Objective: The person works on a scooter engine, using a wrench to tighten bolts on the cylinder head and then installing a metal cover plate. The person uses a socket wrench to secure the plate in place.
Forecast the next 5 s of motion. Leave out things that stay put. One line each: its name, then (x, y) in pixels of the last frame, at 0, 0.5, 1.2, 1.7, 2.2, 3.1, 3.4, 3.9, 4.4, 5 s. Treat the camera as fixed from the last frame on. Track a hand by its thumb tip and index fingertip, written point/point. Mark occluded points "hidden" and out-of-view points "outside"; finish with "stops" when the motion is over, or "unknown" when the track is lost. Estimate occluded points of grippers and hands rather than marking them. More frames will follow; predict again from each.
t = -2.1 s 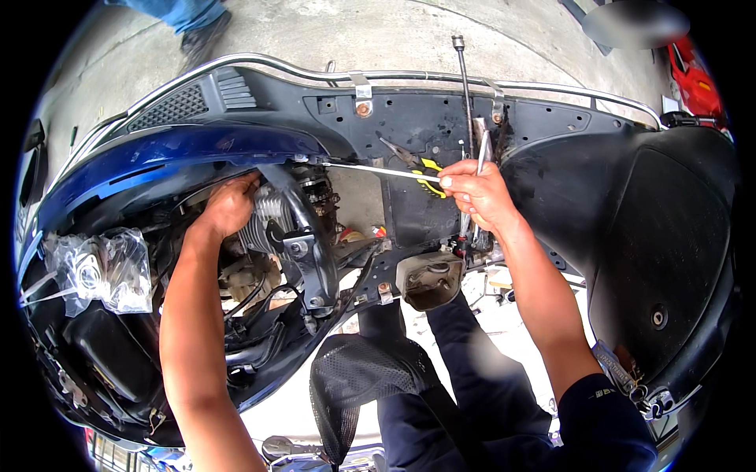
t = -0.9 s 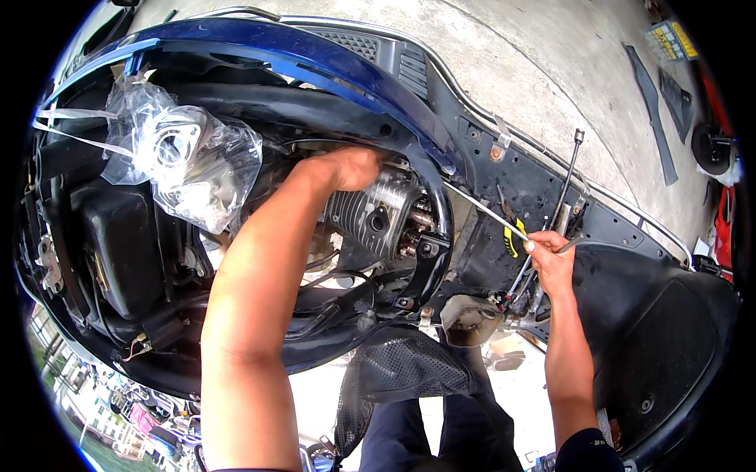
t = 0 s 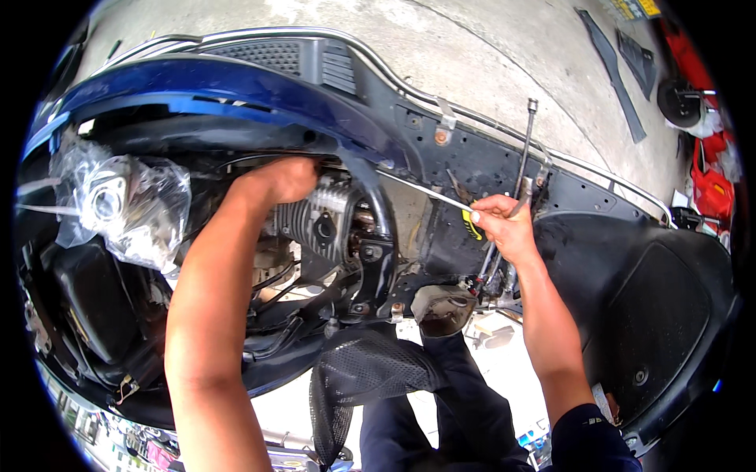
silver T-handle socket wrench: (435, 195) (430, 194) (421, 188) (416, 184) (410, 182) (414, 184) (418, 185) (424, 191) (421, 188) (437, 195)
left hand: (303, 174)/(318, 166) (300, 166)/(322, 156) (307, 146)/(312, 134) (307, 146)/(304, 134) (320, 144)/(320, 134) (450, 278)/(455, 261) (452, 256)/(445, 248) (404, 187)/(407, 178) (403, 181)/(400, 165) (400, 182)/(387, 169)
right hand: (471, 216)/(471, 207) (466, 214)/(466, 206) (446, 203)/(445, 196) (440, 197)/(439, 189) (435, 193)/(435, 187) (436, 194)/(437, 190) (436, 193)/(437, 190) (442, 194)/(440, 194) (435, 198)/(435, 192) (470, 180)/(478, 172)

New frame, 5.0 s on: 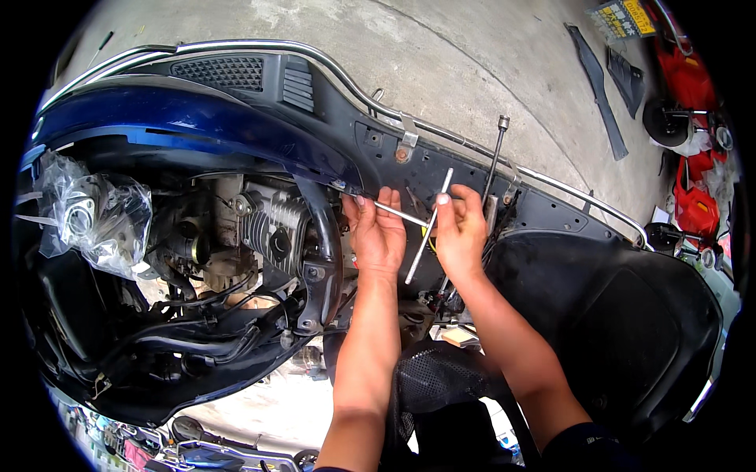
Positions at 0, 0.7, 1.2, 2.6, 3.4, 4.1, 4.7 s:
silver T-handle socket wrench: (396, 212) (390, 214) (378, 209) (374, 206) (396, 209) (400, 213) (390, 211)
left hand: (361, 198)/(348, 185) (361, 200)/(339, 189) (357, 201)/(341, 191) (357, 211)/(346, 193) (328, 233)/(328, 217) (327, 222)/(326, 207) (319, 219)/(316, 204)
right hand: (428, 200)/(438, 191) (423, 214)/(423, 237) (398, 223)/(392, 208) (390, 217)/(385, 214) (404, 220)/(402, 213) (410, 224)/(406, 215) (401, 220)/(396, 215)

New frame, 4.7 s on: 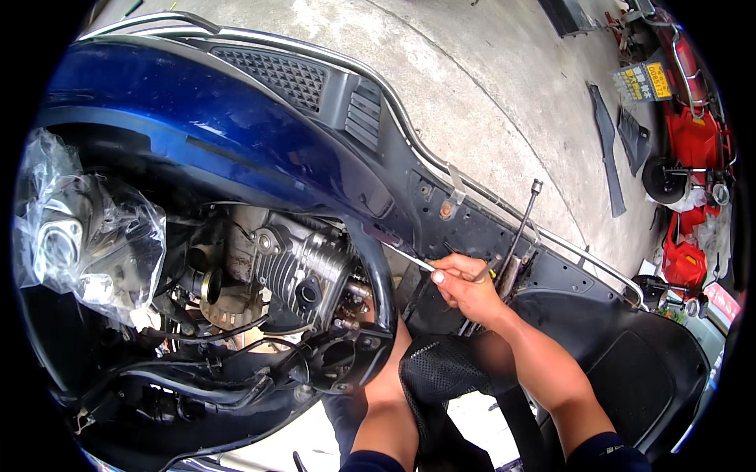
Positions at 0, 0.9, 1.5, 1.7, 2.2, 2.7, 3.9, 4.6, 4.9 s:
silver T-handle socket wrench: (423, 264) (410, 254) (410, 256) (409, 256) (409, 257) (407, 256) (410, 257) (413, 260) (418, 260)
left hand: (332, 256)/(331, 239) (265, 305)/(268, 296) (268, 207)/(272, 195) (272, 212)/(282, 199) (275, 208)/(301, 179) (269, 211)/(299, 190) (268, 214)/(272, 205) (264, 226)/(270, 205) (390, 361)/(394, 350)

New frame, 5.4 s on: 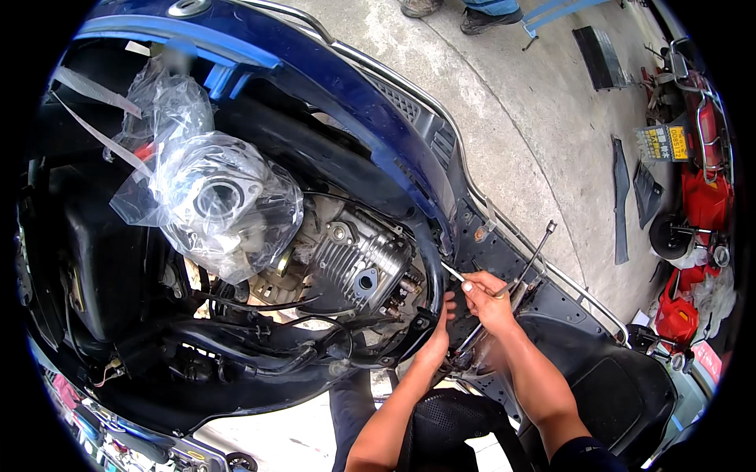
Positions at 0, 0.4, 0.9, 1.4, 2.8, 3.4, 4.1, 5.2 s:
left hand: (441, 301)/(444, 291) (454, 272)/(453, 273) (404, 296)/(415, 286) (394, 284)/(404, 275) (399, 280)/(405, 271) (405, 279)/(409, 268) (431, 280)/(434, 274) (458, 265)/(461, 273)
right hand: (464, 284)/(460, 280) (467, 282)/(461, 282) (468, 283)/(463, 281) (467, 286)/(463, 284) (466, 287)/(461, 281) (468, 282)/(463, 284) (481, 266)/(468, 279) (487, 285)/(474, 299)

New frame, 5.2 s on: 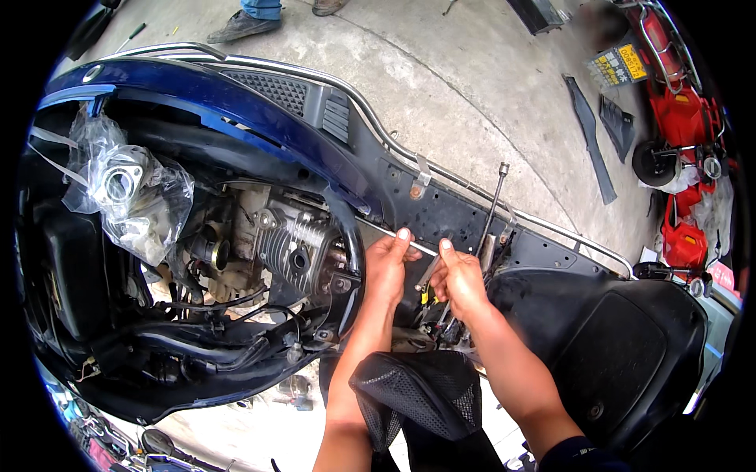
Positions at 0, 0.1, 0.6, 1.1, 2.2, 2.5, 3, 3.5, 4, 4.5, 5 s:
right hand: (443, 244)/(434, 262) (445, 255)/(454, 242) (433, 257)/(440, 251) (439, 241)/(430, 269) (430, 250)/(429, 259) (427, 244)/(433, 258) (431, 222)/(437, 234) (431, 221)/(437, 232) (431, 263)/(437, 246) (437, 247)/(438, 247) (440, 242)/(430, 267)

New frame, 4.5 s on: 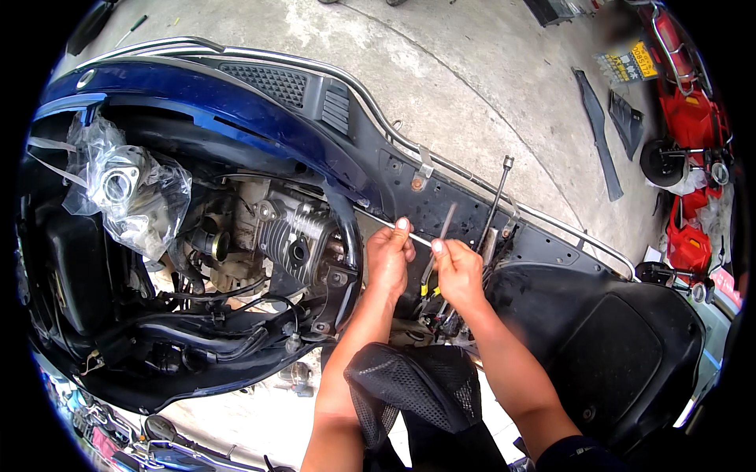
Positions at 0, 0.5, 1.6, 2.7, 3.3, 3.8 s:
silver T-handle socket wrench: (392, 225) (392, 225) (390, 223) (392, 225) (392, 223) (421, 223)
right hand: (438, 240)/(440, 240) (441, 235)/(431, 260) (437, 227)/(429, 252) (444, 240)/(436, 260) (441, 237)/(435, 257) (448, 233)/(438, 244)

